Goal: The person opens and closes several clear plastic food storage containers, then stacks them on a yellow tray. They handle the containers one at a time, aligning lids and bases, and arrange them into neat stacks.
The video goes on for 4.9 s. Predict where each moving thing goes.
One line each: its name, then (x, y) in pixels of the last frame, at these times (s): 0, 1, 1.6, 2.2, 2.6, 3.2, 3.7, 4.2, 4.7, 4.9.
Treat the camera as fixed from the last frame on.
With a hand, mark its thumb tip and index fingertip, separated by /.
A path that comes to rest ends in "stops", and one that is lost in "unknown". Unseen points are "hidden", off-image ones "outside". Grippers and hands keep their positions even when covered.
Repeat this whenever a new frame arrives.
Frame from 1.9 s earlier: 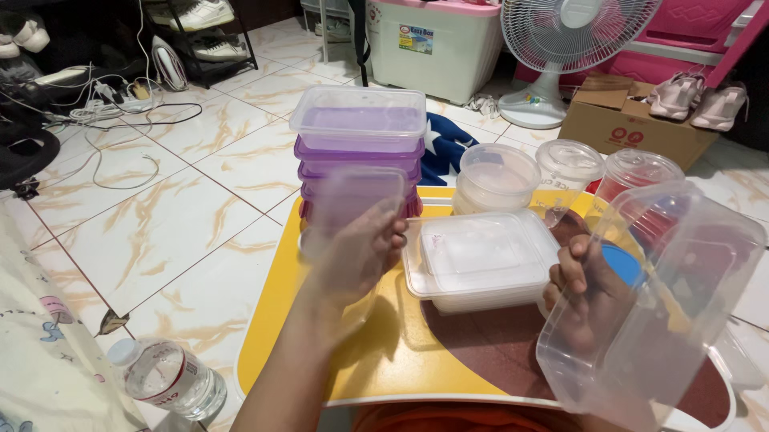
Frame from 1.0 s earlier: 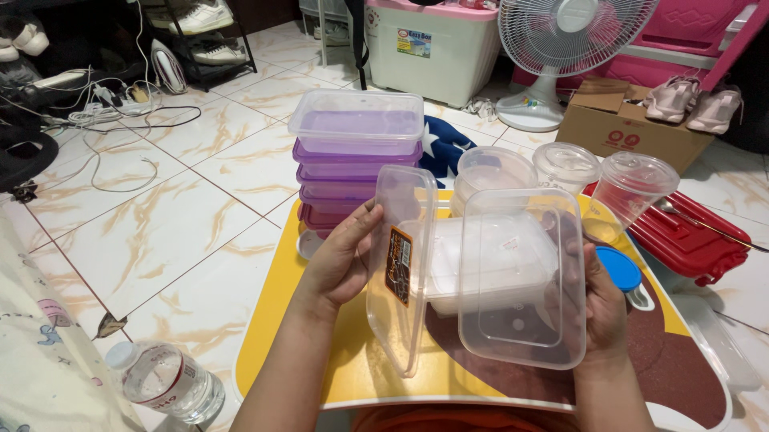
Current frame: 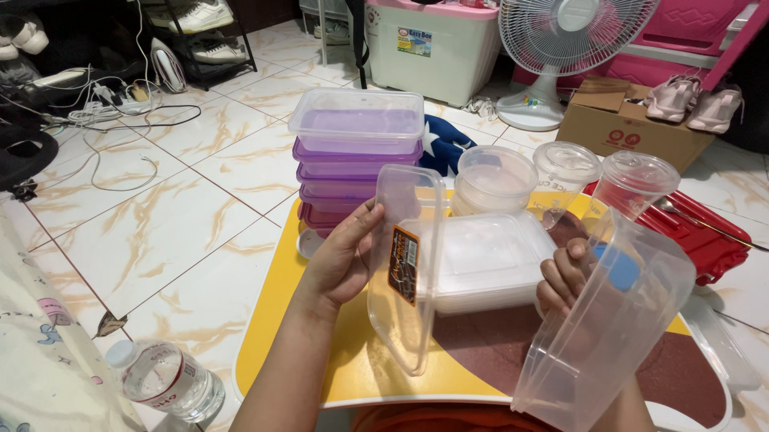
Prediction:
clear lid with orange label: (405, 269) (395, 277) (390, 316) (368, 296) (363, 299) (390, 317) (352, 293) (378, 303) stops
clear rectangular container base: (604, 322) (556, 311) (502, 304) (477, 244) (486, 246) (487, 297) (460, 254) (477, 253) (482, 259) (493, 260)
left hand: (376, 208)/(391, 197) (376, 213)/(390, 204) (382, 230)/(418, 215) (366, 209)/(377, 214) (365, 214)/(377, 227) (387, 234)/(410, 237) (344, 220)/(353, 225) (358, 225)/(368, 233) (371, 240)/(377, 246) (367, 248)/(375, 256)
right hand: (606, 267)/(578, 259) (603, 261)/(567, 235) (559, 269)/(537, 243) (567, 273)/(525, 229) (589, 268)/(563, 232) (583, 259)/(560, 240) (560, 303)/(535, 231) (583, 267)/(554, 250) (584, 270)/(553, 251) (563, 289)/(536, 269)

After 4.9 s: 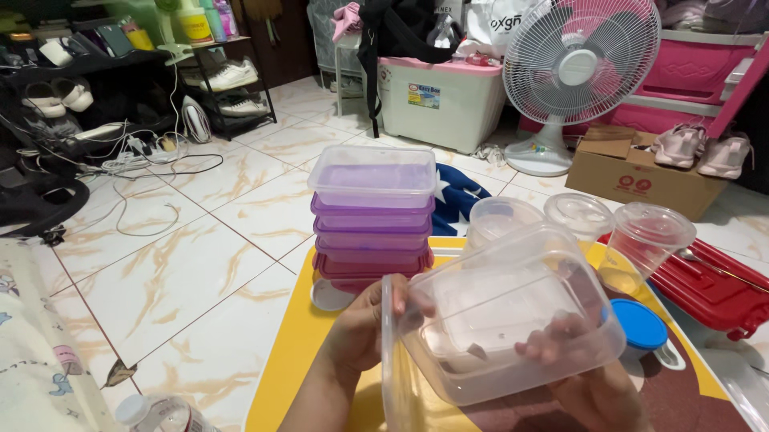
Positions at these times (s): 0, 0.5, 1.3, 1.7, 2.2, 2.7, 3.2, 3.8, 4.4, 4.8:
clear lid with orange label: (393, 360) (420, 370) (392, 346) (387, 359) (376, 376) (381, 369) (385, 365) (387, 361) (391, 355) (393, 351)
clear rectangular container base: (511, 314) (508, 346) (470, 311) (477, 318) (468, 326) (472, 310) (475, 306) (479, 302) (480, 300) (483, 292)
left hand: (385, 302)/(393, 309) (417, 323)/(428, 334) (361, 282)/(375, 283) (339, 299)/(365, 294) (340, 280)/(360, 300) (330, 278)/(355, 297) (326, 295)/(360, 294) (342, 303)/(365, 283) (361, 281)/(367, 280) (359, 276)/(371, 275)
right hand: (586, 345)/(556, 322) (580, 335)/(561, 340) (553, 367)/(545, 363) (580, 356)/(563, 353) (575, 372)/(544, 356) (551, 378)/(526, 358) (542, 378)/(520, 369) (542, 372)/(521, 367) (546, 371)/(521, 367) (555, 354)/(534, 345)

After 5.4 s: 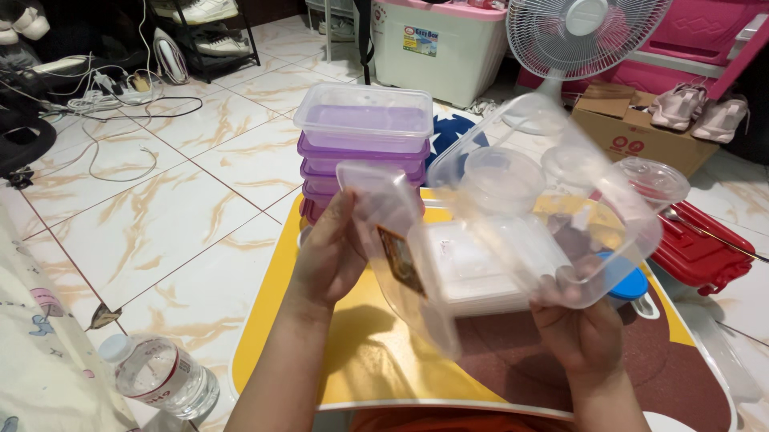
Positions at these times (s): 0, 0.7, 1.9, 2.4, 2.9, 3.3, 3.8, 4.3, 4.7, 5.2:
clear lid with orange label: (399, 258) (364, 215) (406, 207) (414, 212) (407, 214) (417, 212) (412, 227) (431, 346) (461, 361) (527, 323)
clear rectangular container base: (544, 202) (561, 209) (576, 206) (576, 204) (567, 205) (566, 207) (566, 215) (514, 376) (509, 379) (557, 360)
left hand: (345, 189)/(381, 178) (324, 193)/(343, 174) (347, 194)/(349, 182) (353, 197)/(357, 183) (353, 199)/(362, 182) (356, 197)/(363, 186) (367, 199)/(379, 187) (439, 271)/(444, 292) (453, 276)/(486, 281) (500, 239)/(505, 253)
right hand: (576, 284)/(584, 271) (598, 279)/(598, 263) (614, 273)/(609, 251) (614, 270)/(610, 248) (603, 271)/(605, 255) (602, 270)/(608, 267) (604, 273)/(580, 241) (643, 346)/(557, 310) (620, 286)/(544, 291) (560, 263)/(569, 206)

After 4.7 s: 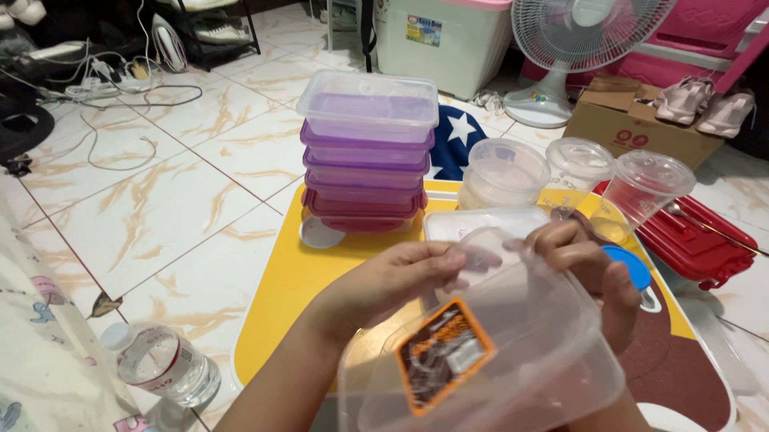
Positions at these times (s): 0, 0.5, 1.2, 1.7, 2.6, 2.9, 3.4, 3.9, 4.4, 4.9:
clear lid with orange label: (463, 348) (530, 310) (564, 258) (491, 199) (514, 162) (496, 171) (500, 168) (507, 162) (493, 181) (477, 181)
clear rectangular container base: (511, 366) (560, 346) (548, 246) (499, 188) (508, 174) (493, 181) (494, 176) (497, 172) (491, 189) (476, 191)
left hand: (456, 263)/(488, 268) (504, 226)/(508, 241) (485, 176)/(499, 184) (412, 171)/(425, 155) (471, 200)/(434, 135) (442, 187)/(419, 143) (429, 182)/(414, 138) (451, 194)/(421, 138) (454, 211)/(419, 136) (438, 188)/(425, 152)
right hand: (625, 273)/(547, 279) (565, 250)/(575, 192) (643, 187)/(606, 129) (626, 231)/(566, 146) (562, 183)/(562, 137) (545, 190)/(559, 140) (551, 184)/(546, 143) (548, 183)/(550, 142) (541, 189)/(546, 146) (529, 195)/(534, 155)

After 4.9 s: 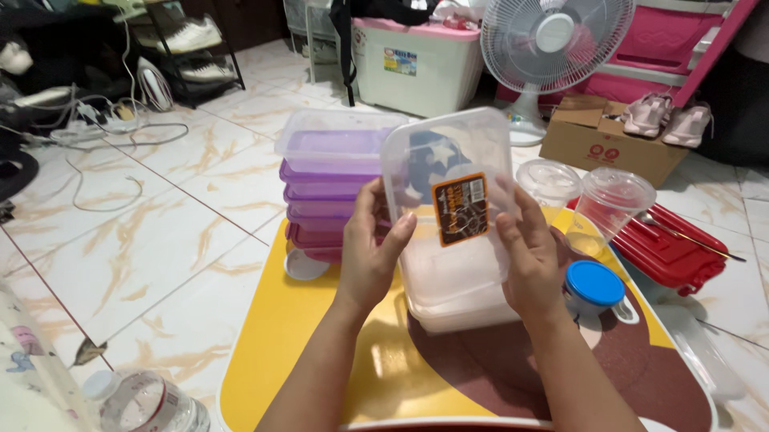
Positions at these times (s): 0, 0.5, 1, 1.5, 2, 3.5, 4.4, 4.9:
clear lid with orange label: (454, 206) (337, 263) (317, 303) (330, 311) (330, 309) (336, 306) stops
clear rectangular container base: (454, 216) (338, 275) (320, 320) (334, 328) stops
left hand: (413, 217)/(401, 183) (310, 299)/(221, 278) (293, 323)/(215, 307) (333, 381)/(302, 311) (336, 364)/(323, 333) (230, 345)/(227, 337) (280, 374)/(280, 379) (286, 364)/(287, 370)
right hand: (501, 219)/(503, 181) (466, 279)/(456, 226) (428, 342)/(405, 318) (410, 367)/(391, 347) (423, 361)/(405, 346) (667, 342)/(667, 325) (685, 351)/(686, 339) (694, 361)/(698, 353)

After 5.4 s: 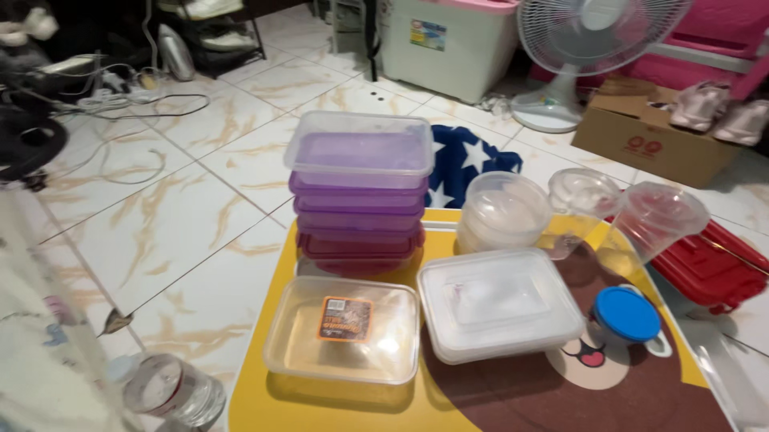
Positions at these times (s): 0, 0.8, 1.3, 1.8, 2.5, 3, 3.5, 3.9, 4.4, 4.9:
clear lid with orange label: (345, 328) (345, 328) (345, 328) (337, 335) (331, 319) (325, 323) stops
clear rectangular container base: (345, 342) (345, 342) (345, 342) (341, 352) (334, 343) (315, 353) stops
yellow tray table with bear print: (471, 346) (464, 348) (454, 361) stops
clear rectangular lid with purple mark: (500, 301) (500, 301) (500, 301) (500, 301) (500, 301) (489, 302) (493, 298) (498, 284) (498, 283) (457, 281)
left hand: (254, 354)/(270, 353) (247, 322)/(237, 310) (202, 289)/(211, 268) (355, 408)/(356, 312) (379, 355)/(361, 284) (430, 336)/(410, 302) (429, 326)/(408, 282) (423, 307)/(407, 263) (418, 306)/(408, 262) (385, 275)/(374, 244)
right hand: (711, 367)/(716, 356) (677, 349)/(681, 341) (659, 311)/(645, 299) (556, 325)/(557, 299) (551, 332)/(550, 300) (548, 340)/(550, 309) (547, 342)/(549, 310) (577, 314)/(595, 268) (579, 310)/(586, 271) (553, 261)/(546, 251)

